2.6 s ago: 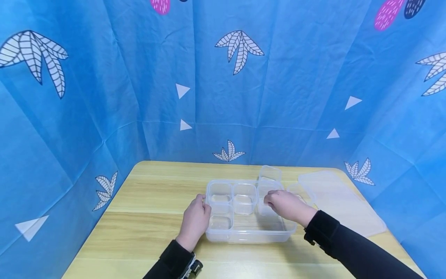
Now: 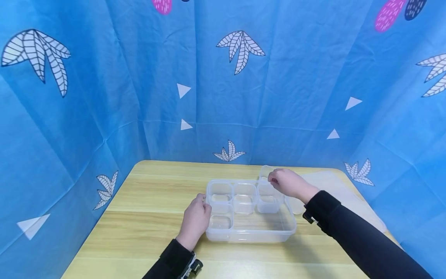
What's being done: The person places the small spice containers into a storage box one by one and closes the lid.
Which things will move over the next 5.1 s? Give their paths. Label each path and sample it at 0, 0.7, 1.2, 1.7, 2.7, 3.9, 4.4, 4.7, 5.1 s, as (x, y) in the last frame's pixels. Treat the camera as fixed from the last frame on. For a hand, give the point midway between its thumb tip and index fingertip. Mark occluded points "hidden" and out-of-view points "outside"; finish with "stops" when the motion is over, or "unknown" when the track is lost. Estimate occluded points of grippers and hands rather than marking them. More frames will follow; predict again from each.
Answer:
right hand: (266, 184) (267, 176) (265, 174) (261, 175) (256, 180) (264, 173) (264, 170) (266, 165) (267, 162)

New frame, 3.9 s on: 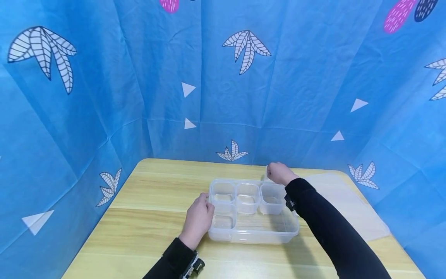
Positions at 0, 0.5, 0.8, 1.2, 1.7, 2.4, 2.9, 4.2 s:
small clear plastic spice container: (272, 175) (273, 173) (275, 170) (276, 167) (275, 168) (276, 174) (276, 182) (263, 201)
right hand: (267, 174) (268, 170) (270, 166) (271, 163) (269, 168) (272, 176) (273, 185) (258, 212)

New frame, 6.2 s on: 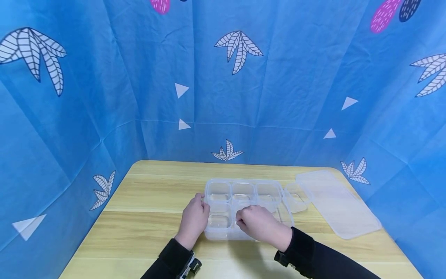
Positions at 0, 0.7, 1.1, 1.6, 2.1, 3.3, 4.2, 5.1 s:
right hand: (238, 224) (235, 227) (235, 227) (236, 226) (237, 225) (247, 214) (265, 203) (279, 194)

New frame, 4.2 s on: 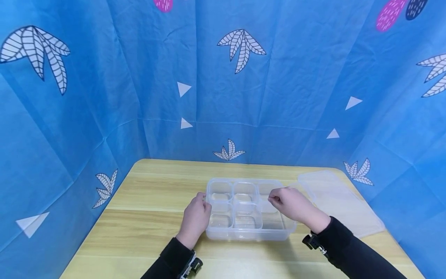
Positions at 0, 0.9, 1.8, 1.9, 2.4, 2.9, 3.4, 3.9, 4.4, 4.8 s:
right hand: (267, 204) (281, 194) (289, 197) (289, 198) (290, 202) (294, 204) (297, 201) (299, 198) (299, 193) (298, 193)

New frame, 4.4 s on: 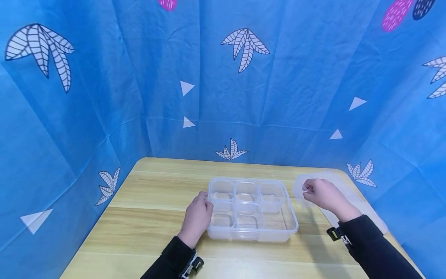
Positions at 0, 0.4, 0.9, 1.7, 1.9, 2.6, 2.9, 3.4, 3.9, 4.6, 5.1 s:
small clear plastic spice container: (304, 189) (304, 189) (301, 190) (290, 197) (286, 199) (280, 202) (278, 205) (276, 209) (276, 212) (275, 215) (275, 217)
right hand: (301, 193) (301, 193) (297, 195) (289, 205) (286, 207) (274, 215) (272, 217) (270, 221) (269, 223) stops

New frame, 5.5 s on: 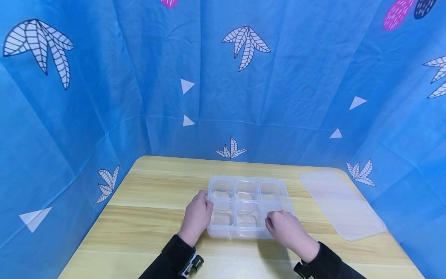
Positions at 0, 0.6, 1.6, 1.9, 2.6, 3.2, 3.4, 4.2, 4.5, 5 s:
right hand: (266, 224) (266, 224) (269, 220) (271, 213) (291, 195) (312, 194) (316, 195) (313, 201) stops

